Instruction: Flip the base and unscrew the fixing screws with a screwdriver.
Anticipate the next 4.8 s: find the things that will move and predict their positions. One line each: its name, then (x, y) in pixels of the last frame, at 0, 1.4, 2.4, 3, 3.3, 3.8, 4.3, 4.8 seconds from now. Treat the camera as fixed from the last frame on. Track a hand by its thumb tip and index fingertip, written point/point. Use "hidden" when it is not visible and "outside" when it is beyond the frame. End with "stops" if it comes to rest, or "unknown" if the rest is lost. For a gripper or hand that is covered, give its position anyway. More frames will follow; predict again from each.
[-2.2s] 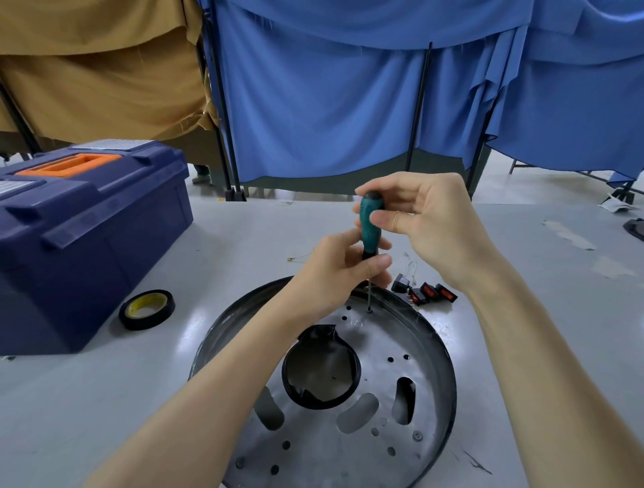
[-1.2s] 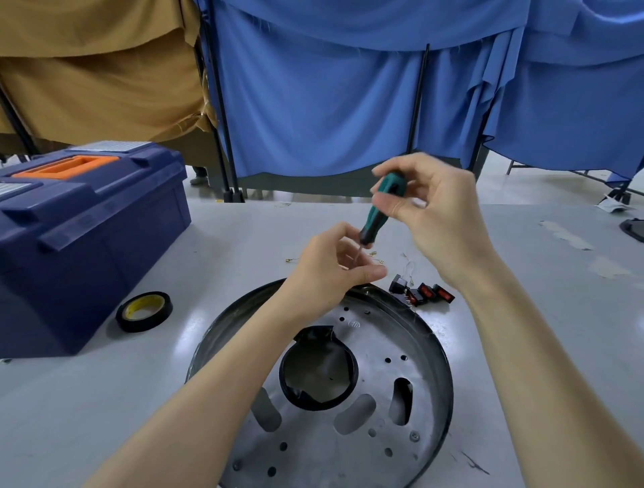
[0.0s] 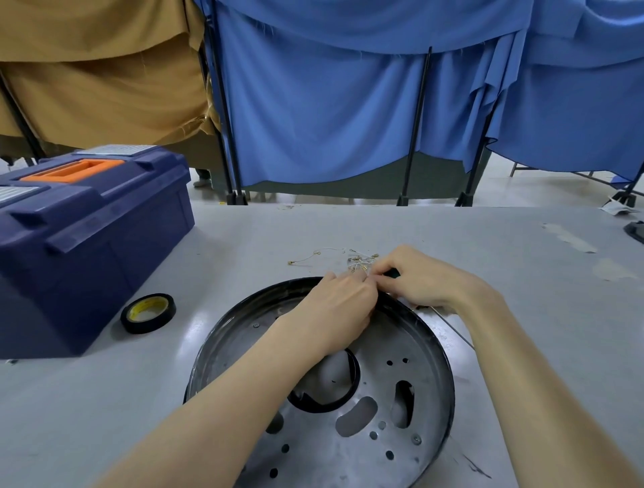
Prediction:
teal-handled screwdriver: (423, 300) (422, 286) (525, 337) (436, 233) (421, 225) (410, 241) (410, 267) (403, 280)
round perforated metal base: (322, 392) (322, 392) (322, 390) (325, 387) (326, 385) (326, 375) stops
long silver screw: hidden (366, 272) (441, 326) stops
left hand: (372, 293)/(372, 288) (360, 263)/(358, 264) (355, 284)/(361, 265) (318, 270)/(322, 235) (301, 281)/(314, 273) (302, 291)/(336, 256) (263, 277)/(282, 275) (328, 294)/(353, 262)
right hand: (370, 277)/(385, 296) (370, 281)/(363, 281) (441, 332)/(452, 327) (417, 199)/(423, 155) (422, 176)/(419, 171) (403, 194)/(406, 198) (389, 222)/(391, 228) (377, 237)/(376, 241)

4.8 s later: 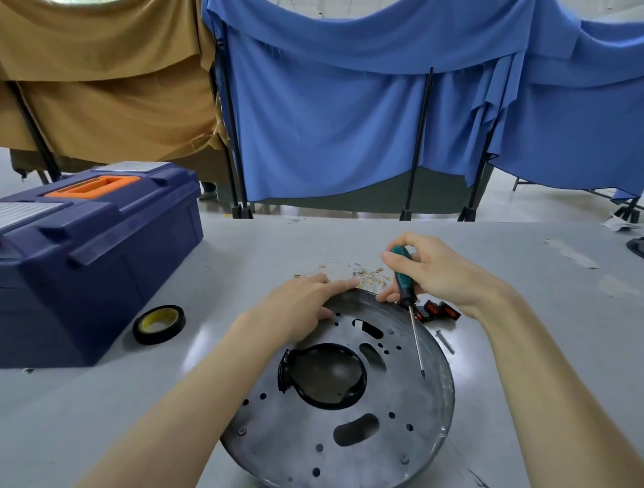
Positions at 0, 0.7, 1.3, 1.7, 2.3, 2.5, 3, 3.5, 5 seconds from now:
teal-handled screwdriver: (408, 295) (395, 263) (375, 254) (364, 259) (355, 265) (337, 262) (335, 253) (333, 252) (327, 254)
round perforated metal base: (333, 390) (319, 385) (324, 398) stops
left hand: (334, 308)/(359, 276) (248, 287)/(264, 282) (297, 298)/(300, 289) (315, 278)/(289, 301) (312, 274)/(290, 301) (311, 257)/(321, 275) (325, 257)/(343, 249) (339, 265)/(331, 257) (330, 273)/(329, 268)
right hand: (381, 253)/(381, 256) (393, 224)/(396, 233) (375, 224)/(389, 221) (368, 226)/(381, 227) (353, 233)/(369, 230) (326, 244)/(337, 221) (329, 234)/(326, 198) (323, 245)/(329, 228) (313, 242)/(318, 229)

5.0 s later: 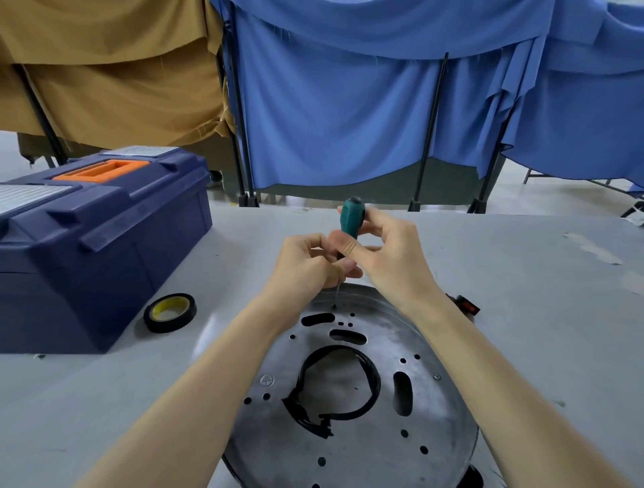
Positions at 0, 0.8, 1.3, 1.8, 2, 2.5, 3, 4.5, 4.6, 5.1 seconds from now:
left hand: (346, 264)/(345, 259) (355, 261)/(343, 254) (358, 264)/(353, 252) (354, 253)/(354, 249) (346, 249)/(354, 261) (348, 255)/(350, 259) (356, 260)/(344, 257) (346, 253)/(356, 254) (351, 257)/(353, 257) (348, 255)/(348, 253)
right hand: (331, 231)/(336, 217) (333, 229)/(348, 184) (339, 225)/(341, 185) (350, 226)/(349, 184) (339, 228)/(340, 192) (342, 226)/(346, 194) (333, 229)/(339, 192) (352, 230)/(348, 192) (343, 230)/(345, 191) (337, 228)/(345, 195)

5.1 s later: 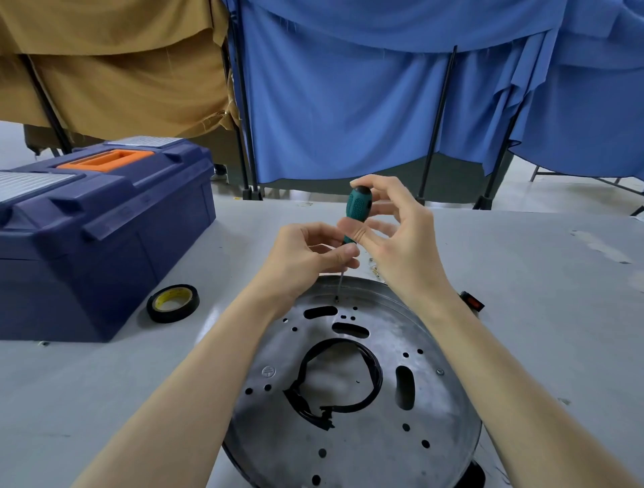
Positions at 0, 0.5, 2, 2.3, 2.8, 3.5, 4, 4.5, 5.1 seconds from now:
left hand: (352, 248)/(352, 245) (355, 247)/(358, 246) (351, 248)/(353, 246) (346, 243)/(360, 244) (355, 251)/(352, 247) (357, 248)/(358, 240) (348, 244)/(359, 244) (352, 250)/(364, 248) (361, 264)/(343, 241)
right hand: (342, 220)/(350, 186) (341, 221)/(350, 179) (342, 221)/(347, 178) (354, 221)/(350, 183) (339, 223)/(346, 178) (355, 225)/(352, 185) (354, 223)/(351, 185) (364, 226)/(348, 186) (342, 223)/(351, 191)

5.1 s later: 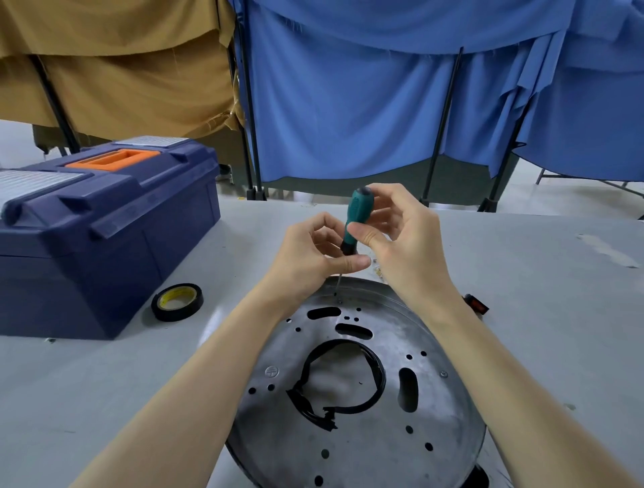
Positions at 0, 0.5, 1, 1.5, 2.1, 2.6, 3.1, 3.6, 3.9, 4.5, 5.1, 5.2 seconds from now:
teal-handled screwdriver: (351, 235) (400, 252) (379, 274) stops
left hand: (366, 265)/(348, 242) (335, 284)/(346, 281) (332, 285)/(342, 282) (333, 283)/(339, 287) (343, 289)/(343, 277) (342, 280)/(345, 271) (340, 273)/(349, 270) (335, 274)/(340, 293) (325, 299)/(328, 310) (346, 300)/(350, 292) (321, 278)/(346, 279) (318, 280)/(344, 281)
right hand: (347, 224)/(357, 192) (378, 255)/(366, 231) (377, 281)/(360, 261) (375, 280)/(361, 263) stops

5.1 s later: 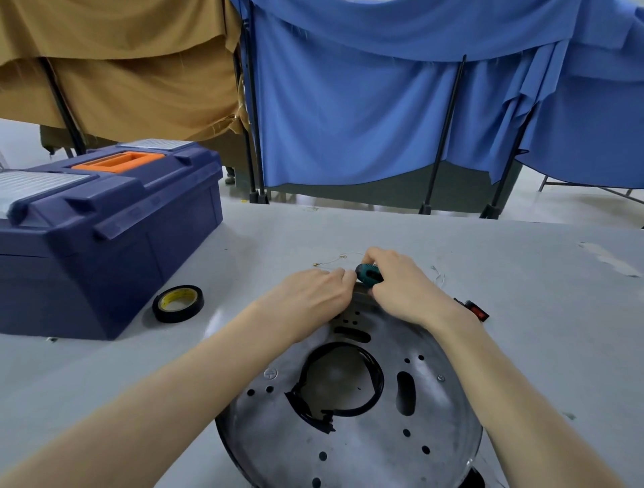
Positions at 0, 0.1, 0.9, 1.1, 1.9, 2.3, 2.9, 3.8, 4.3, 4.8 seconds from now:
teal-handled screwdriver: (382, 279) (382, 278) (407, 250) (466, 268) (504, 321) (462, 297) (426, 283) (428, 287) (421, 287) (453, 229)
long silver screw: hidden hidden (374, 257) (399, 278) (475, 341) stops
left hand: (321, 282)/(345, 284) (317, 285)/(343, 286) (358, 256)/(352, 244) (346, 294)/(340, 268) (345, 297)/(339, 280) (343, 297)/(333, 285) (309, 291)/(301, 289) (333, 311)/(316, 282) (294, 286)/(303, 275) (325, 287)/(337, 277)
right hand: (373, 287)/(361, 271) (372, 286)/(361, 271) (372, 271)/(380, 249) (446, 293)/(450, 287) (474, 326)/(481, 321) (406, 300)/(433, 308) (382, 297)/(415, 290) (396, 300)/(416, 299) (396, 302)/(409, 295) (437, 186)/(424, 208)

